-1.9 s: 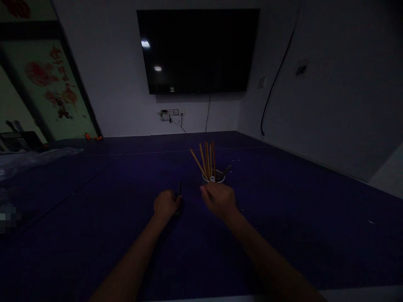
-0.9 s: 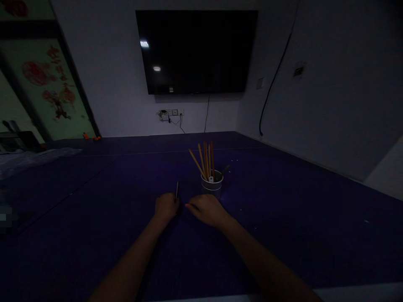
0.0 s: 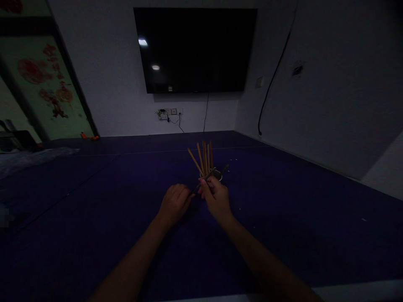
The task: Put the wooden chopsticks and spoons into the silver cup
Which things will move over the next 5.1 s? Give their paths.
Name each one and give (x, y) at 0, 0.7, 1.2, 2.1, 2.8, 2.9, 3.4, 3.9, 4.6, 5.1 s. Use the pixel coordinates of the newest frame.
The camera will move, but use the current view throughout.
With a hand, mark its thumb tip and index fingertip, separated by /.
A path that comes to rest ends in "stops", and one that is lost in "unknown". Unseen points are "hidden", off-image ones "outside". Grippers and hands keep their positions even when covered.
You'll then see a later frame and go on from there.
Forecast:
metal spoon: (203, 181) (232, 169) (220, 170) (220, 169) (217, 171) (217, 171) (216, 173) (218, 172) hidden hidden
left hand: (192, 195)/(190, 197) (183, 190)/(184, 192) stops
right hand: (202, 181)/(198, 182) (236, 168)/(230, 169) (219, 172)/(215, 177) (217, 173)/(215, 173) (212, 177)/(213, 166) (211, 177)/(212, 166) (209, 179)/(209, 174) (214, 176)/(218, 167) (207, 197)/(211, 173) (206, 194)/(212, 171)

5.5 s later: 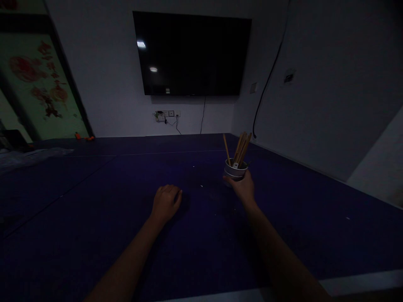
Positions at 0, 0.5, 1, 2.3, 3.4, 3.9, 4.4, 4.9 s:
silver cup: (236, 172) (249, 176) stops
left hand: (180, 192)/(180, 196) (181, 192)/(180, 196) (181, 193)/(180, 196) (184, 204)/(193, 199) (185, 206)/(192, 201) (182, 202)/(190, 201) (182, 200)/(188, 200) (181, 199)/(187, 199)
right hand: (225, 177)/(239, 167) (238, 180)/(255, 174) (238, 180)/(263, 173) (195, 205)/(186, 204) (196, 204)/(186, 204) (196, 204)/(186, 203) (196, 203)/(184, 200) (197, 203)/(184, 198)

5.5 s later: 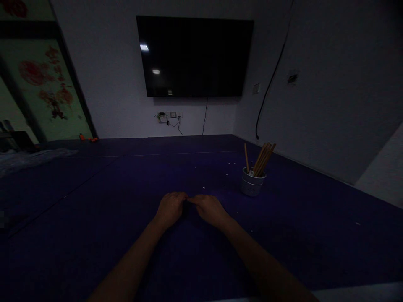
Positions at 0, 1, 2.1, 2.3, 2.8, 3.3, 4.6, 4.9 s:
silver cup: (253, 182) (253, 182) (254, 179) (254, 178) (246, 174) (194, 190) (186, 194) (183, 195)
left hand: (182, 200)/(187, 200) (184, 198)/(182, 203) (184, 197)/(181, 203) (184, 198)/(182, 203) (183, 196)/(182, 200) (189, 196)/(183, 182) (191, 195)/(180, 176) (191, 196)/(177, 173)
right hand: (198, 205)/(184, 199) (255, 171)/(289, 169) unknown

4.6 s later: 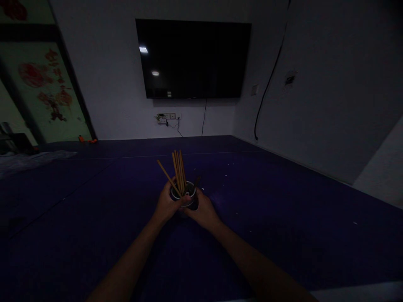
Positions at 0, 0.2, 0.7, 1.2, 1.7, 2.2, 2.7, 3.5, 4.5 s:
bunch of wooden chopsticks: (179, 174) (179, 174) (179, 174) (175, 181) (173, 181) (171, 180) (131, 170) (137, 188) (132, 193)
white ceramic spoon: (187, 195) (187, 195) hidden hidden hidden hidden (165, 193) (140, 208) (135, 212)
left hand: (189, 196)/(179, 177) (190, 197)/(176, 175) (190, 200)/(180, 184) (192, 200)/(183, 189) (189, 194)/(183, 183) (184, 189)/(183, 183) (151, 172)/(160, 176) (144, 184)/(140, 188) (142, 191)/(130, 193)

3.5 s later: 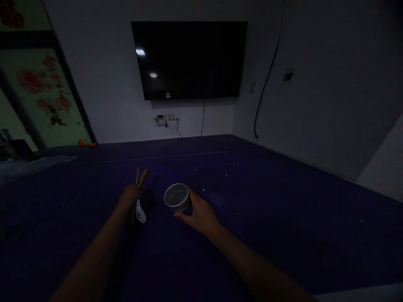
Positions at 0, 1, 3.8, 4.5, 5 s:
silver cup: (178, 199) (178, 198) (178, 198) (168, 184) (153, 181)
bunch of wooden chopsticks: (137, 191) (132, 196) (133, 196) (131, 195) (127, 195)
white ceramic spoon: (140, 211) (135, 216) (141, 204) (130, 202) (127, 212)
left hand: (144, 187)/(140, 191) (142, 194)/(130, 197) (144, 207)/(139, 210) (138, 204)/(133, 199) (130, 200)/(128, 203)
right hand: (176, 216)/(183, 189) (176, 217)/(183, 188) (176, 216)/(183, 188) (162, 193)/(172, 177) (147, 188)/(158, 174)

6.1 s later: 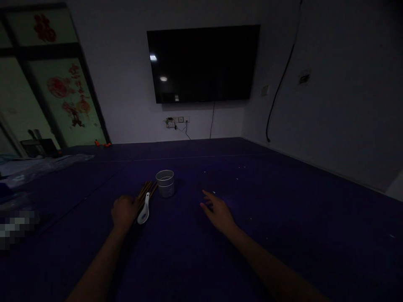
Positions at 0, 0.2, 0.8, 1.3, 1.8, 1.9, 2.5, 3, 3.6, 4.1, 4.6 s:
white ceramic spoon: (145, 210) (145, 210) (145, 210) (145, 210) (145, 210) (145, 210) (145, 210) (150, 202) (151, 200) (153, 203) (155, 200)
left hand: (138, 199)/(136, 207) (143, 196)/(141, 202) (153, 205)/(149, 212) (139, 205)/(138, 208) (140, 207)/(139, 210) (140, 207)/(138, 211) (139, 208)/(135, 209) (146, 202)/(143, 207) (154, 205)/(150, 209) (160, 208)/(157, 209) (158, 203)/(153, 208)
right hand: (202, 205)/(202, 191) (202, 205)/(201, 192) (201, 206)/(199, 193) (200, 207)/(198, 195) (200, 206)/(197, 196) stops

